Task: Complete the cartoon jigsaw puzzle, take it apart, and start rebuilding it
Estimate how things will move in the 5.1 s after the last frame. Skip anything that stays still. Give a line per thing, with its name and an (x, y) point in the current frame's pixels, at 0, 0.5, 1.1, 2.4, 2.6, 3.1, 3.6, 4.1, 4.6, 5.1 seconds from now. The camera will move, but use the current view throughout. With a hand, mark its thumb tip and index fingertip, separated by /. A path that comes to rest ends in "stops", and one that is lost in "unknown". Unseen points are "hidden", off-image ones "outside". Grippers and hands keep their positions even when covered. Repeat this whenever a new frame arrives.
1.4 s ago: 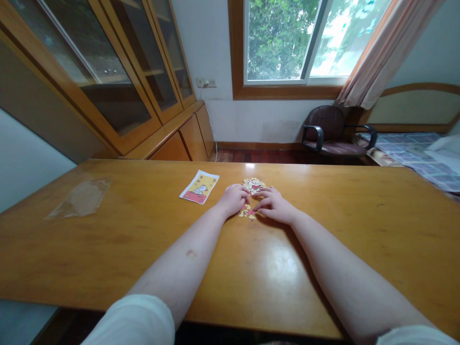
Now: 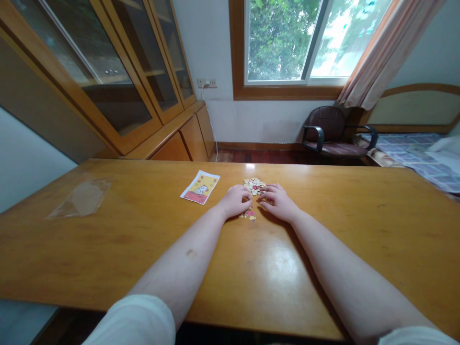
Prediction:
left hand: (251, 202)/(251, 205) (242, 195)/(248, 199) (246, 198)/(252, 196) (248, 197)/(252, 195) (247, 198)/(251, 197) (253, 205)/(253, 201) (245, 199)/(250, 204) (245, 200)/(252, 202) (247, 207)/(251, 207) (244, 198)/(249, 199)
right hand: (260, 203)/(258, 202) (260, 202)/(259, 199) (256, 206)/(256, 193) (266, 196)/(264, 197) (266, 195)/(265, 196) (265, 196)/(264, 196) (265, 197)/(263, 196) (258, 202)/(262, 203) (261, 200)/(262, 202) (260, 201)/(263, 207)

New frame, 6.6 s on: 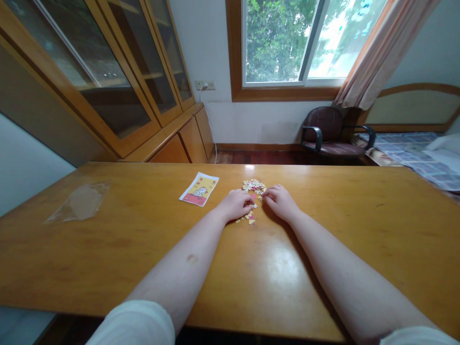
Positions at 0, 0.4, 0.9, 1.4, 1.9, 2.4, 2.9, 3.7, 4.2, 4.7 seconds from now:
left hand: (253, 207)/(253, 206) (251, 201)/(251, 201) (248, 197)/(250, 199) (248, 198)/(250, 199) (248, 198)/(250, 199) (248, 198)/(250, 199) (248, 198)/(250, 199) (251, 203)/(257, 202) (250, 198)/(251, 201) (250, 197)/(252, 199)
right hand: (267, 196)/(262, 199) (262, 201)/(258, 204) (257, 207)/(254, 199) (267, 197)/(266, 202) (273, 192)/(269, 195) (272, 193)/(266, 195) (268, 195)/(267, 189) (266, 196)/(266, 189) (261, 201)/(258, 196) (261, 199)/(261, 196)

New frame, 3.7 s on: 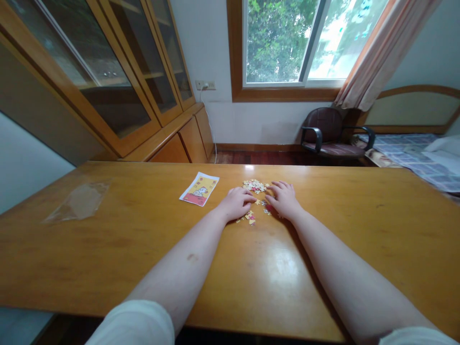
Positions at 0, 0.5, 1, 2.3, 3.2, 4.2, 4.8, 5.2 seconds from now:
right hand: (266, 196)/(266, 189) (261, 201)/(258, 196) (261, 199)/(261, 196) (258, 205)/(259, 199) (257, 204)/(258, 205) (263, 198)/(266, 195) (264, 198)/(264, 189) (262, 201)/(258, 198)

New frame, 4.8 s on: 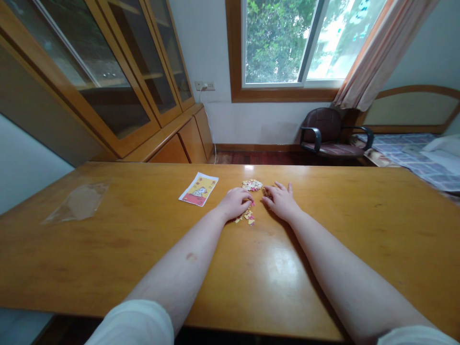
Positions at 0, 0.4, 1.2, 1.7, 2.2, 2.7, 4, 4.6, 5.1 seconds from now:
left hand: (251, 202)/(253, 204) (251, 202)/(255, 198) (237, 191)/(241, 192) (242, 197)/(250, 193) (235, 193)/(243, 193) (246, 200)/(255, 197) (248, 200)/(246, 187) (247, 199)/(249, 196) (247, 198)/(249, 198)
right hand: (263, 198)/(263, 189) (261, 201)/(257, 198) (268, 191)/(269, 198) (267, 192)/(267, 198) (266, 193)/(267, 198) (262, 198)/(258, 197) (261, 199)/(260, 199) (260, 202)/(257, 197) (257, 207)/(254, 202)

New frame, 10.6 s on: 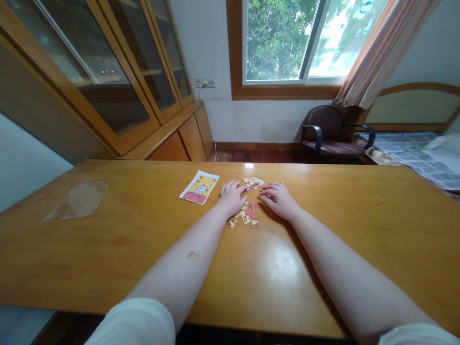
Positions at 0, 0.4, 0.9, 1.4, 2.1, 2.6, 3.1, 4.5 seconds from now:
left hand: (247, 196)/(248, 188) (246, 195)/(249, 193) (248, 197)/(252, 195) (248, 196)/(251, 196) (243, 196)/(250, 188) (251, 202)/(256, 198) (251, 199)/(253, 192) (248, 194)/(246, 183)
right hand: (261, 197)/(259, 197) (262, 196)/(261, 195) (258, 203)/(256, 199) (262, 198)/(260, 193) (264, 194)/(264, 198) (259, 201)/(260, 190) (258, 201)/(256, 196) (277, 182)/(278, 178)

